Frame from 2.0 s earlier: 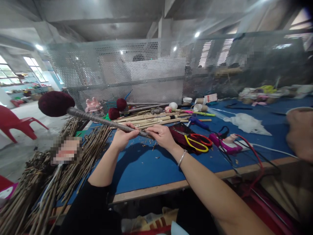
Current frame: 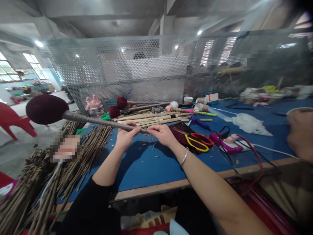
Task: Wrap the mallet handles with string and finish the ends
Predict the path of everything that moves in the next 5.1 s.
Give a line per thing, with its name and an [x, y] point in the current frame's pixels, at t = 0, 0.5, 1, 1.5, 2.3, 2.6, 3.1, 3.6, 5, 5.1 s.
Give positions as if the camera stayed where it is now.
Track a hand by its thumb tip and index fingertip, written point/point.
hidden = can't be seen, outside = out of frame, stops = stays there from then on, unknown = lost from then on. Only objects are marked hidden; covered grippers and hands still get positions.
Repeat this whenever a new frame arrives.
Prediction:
mallet with maroon head and grey-wrapped handle: [95, 121] [105, 120] [109, 123] [99, 122] [96, 122] [108, 123] [96, 122] [107, 124] [110, 123] [113, 122]
left hand: [141, 128]/[136, 126] [142, 130]/[137, 126] [138, 127]/[133, 123] [138, 127]/[133, 125] [138, 127]/[134, 127] [137, 127]/[133, 125] [137, 126]/[132, 124] [132, 124]/[128, 122] [138, 121]/[134, 124] [139, 121]/[133, 124]
right hand: [148, 131]/[146, 132] [150, 129]/[148, 129] [146, 136]/[144, 136] [149, 130]/[146, 132] [149, 129]/[146, 130] [149, 130]/[147, 132] [148, 130]/[145, 131] [144, 135]/[142, 137] [152, 127]/[148, 129] [150, 128]/[148, 131]

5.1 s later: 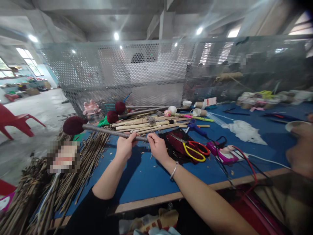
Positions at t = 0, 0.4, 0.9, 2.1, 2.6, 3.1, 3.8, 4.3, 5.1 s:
mallet with maroon head and grey-wrapped handle: [112, 133] [124, 135] [128, 140] [133, 143] [133, 145] [131, 145] stops
blue hot glue gun: [196, 127] [196, 127] [196, 127] [196, 127] [191, 125] [196, 114] [181, 156] [186, 141] [190, 128]
left hand: [137, 132]/[131, 134] [138, 139]/[134, 139] [142, 143]/[136, 148] [158, 156]/[159, 151] [158, 158]/[157, 154] [157, 158]/[157, 155] [156, 161]/[155, 155] stops
right hand: [149, 138]/[146, 141] [143, 147]/[144, 151] [146, 148]/[150, 153] [148, 143]/[147, 142] [190, 127]/[193, 122] [192, 119]/[194, 119] [183, 160]/[183, 168] unknown

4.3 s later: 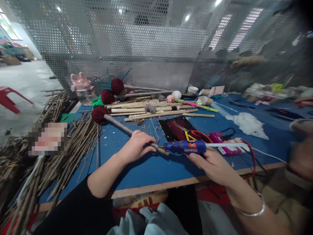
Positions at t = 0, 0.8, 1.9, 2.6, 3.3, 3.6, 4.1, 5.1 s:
blue hot glue gun: [191, 129] [194, 116] [196, 118] stops
left hand: [157, 150]/[156, 144] [157, 150]/[156, 144] [157, 150]/[157, 139] [154, 144]/[153, 141] [155, 142]/[153, 139] [154, 141]/[153, 138] [154, 139]/[153, 136] [157, 139]/[156, 136]

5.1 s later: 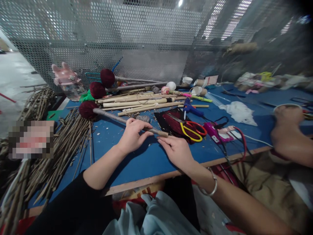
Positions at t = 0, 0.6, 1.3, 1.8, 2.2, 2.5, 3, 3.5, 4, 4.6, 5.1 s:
left hand: [152, 133]/[151, 129] [152, 134]/[151, 132] [153, 138]/[152, 135] [153, 136]/[153, 132] [155, 140]/[154, 136] [153, 138]/[152, 134] [154, 138]/[152, 134] [155, 143]/[152, 137] [153, 142]/[149, 137] [154, 143]/[150, 137] [155, 145]/[148, 137]
right hand: [160, 141]/[156, 140] [162, 128]/[160, 129] [164, 135]/[162, 139] [155, 147]/[151, 148] [162, 133]/[161, 137] [159, 136]/[157, 138] [162, 146]/[158, 147] [158, 134]/[157, 135] [157, 134]/[155, 136] [161, 135]/[158, 136] [160, 125]/[156, 120]

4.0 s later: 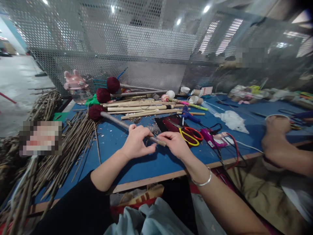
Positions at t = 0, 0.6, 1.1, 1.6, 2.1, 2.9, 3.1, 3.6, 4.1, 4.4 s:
ball of grey string: [154, 130] [154, 130] [154, 130] [160, 104] [158, 115] [142, 102] [139, 99] [120, 111] [132, 99] [146, 100]
left hand: [155, 144]/[151, 139] [156, 145]/[152, 140] [157, 146]/[150, 139] [157, 147]/[150, 139] [156, 149]/[150, 141] [157, 151]/[151, 143] [157, 154]/[151, 145] stops
right hand: [158, 137]/[156, 139] [162, 137]/[159, 139] [160, 129]/[157, 124] [159, 97]/[155, 103] [157, 112]/[155, 114] unknown

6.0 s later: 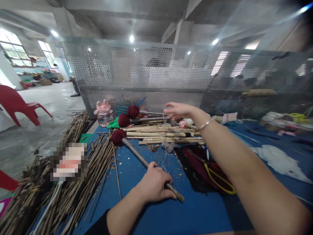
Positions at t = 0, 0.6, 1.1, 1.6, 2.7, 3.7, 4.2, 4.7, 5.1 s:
ball of grey string: [168, 146] [177, 151] [171, 147] [171, 161] [244, 116] [170, 160] [190, 153] [208, 135] [171, 164]
left hand: [180, 203]/[171, 189] [181, 200]/[173, 185] [181, 201]/[172, 186] [181, 197]/[173, 183] [180, 200]/[171, 188] [182, 200]/[174, 186] [183, 201]/[173, 188] [182, 201]/[173, 188] [184, 197]/[176, 179]
right hand: [167, 113]/[168, 109] [181, 153]/[177, 155] [176, 152]/[173, 148] [178, 165]/[171, 156] [250, 114]/[244, 112] [174, 162]/[173, 153] [195, 155]/[190, 150] [214, 135]/[213, 128] [180, 164]/[172, 155]

